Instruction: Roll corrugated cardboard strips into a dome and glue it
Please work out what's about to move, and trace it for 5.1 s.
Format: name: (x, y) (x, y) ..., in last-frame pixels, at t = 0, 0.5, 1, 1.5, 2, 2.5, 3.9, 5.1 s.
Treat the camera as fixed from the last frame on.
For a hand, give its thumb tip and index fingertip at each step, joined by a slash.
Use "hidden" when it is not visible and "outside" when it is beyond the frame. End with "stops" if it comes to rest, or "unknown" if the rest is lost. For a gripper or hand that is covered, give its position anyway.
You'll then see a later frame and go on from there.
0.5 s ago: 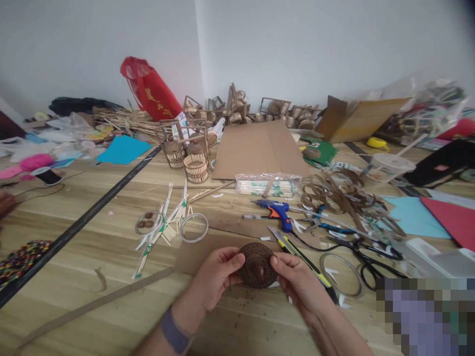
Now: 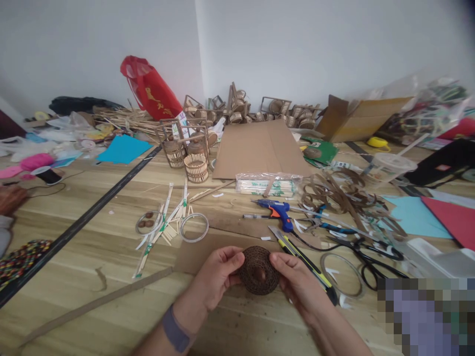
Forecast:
coiled brown corrugated cardboard dome: (258, 270) (258, 263) (256, 254) (256, 257) (258, 263) stops
left hand: (249, 255)/(250, 258) (247, 249)/(252, 254) (248, 248)/(249, 249) (255, 261)/(252, 253) (253, 256)/(257, 256) (256, 264)/(253, 254) (252, 257)/(258, 259) (255, 261)/(257, 259)
right hand: (269, 255)/(260, 266) (270, 252)/(260, 260) (265, 255)/(255, 253) (265, 258)/(256, 257) (266, 258)/(258, 264) stops

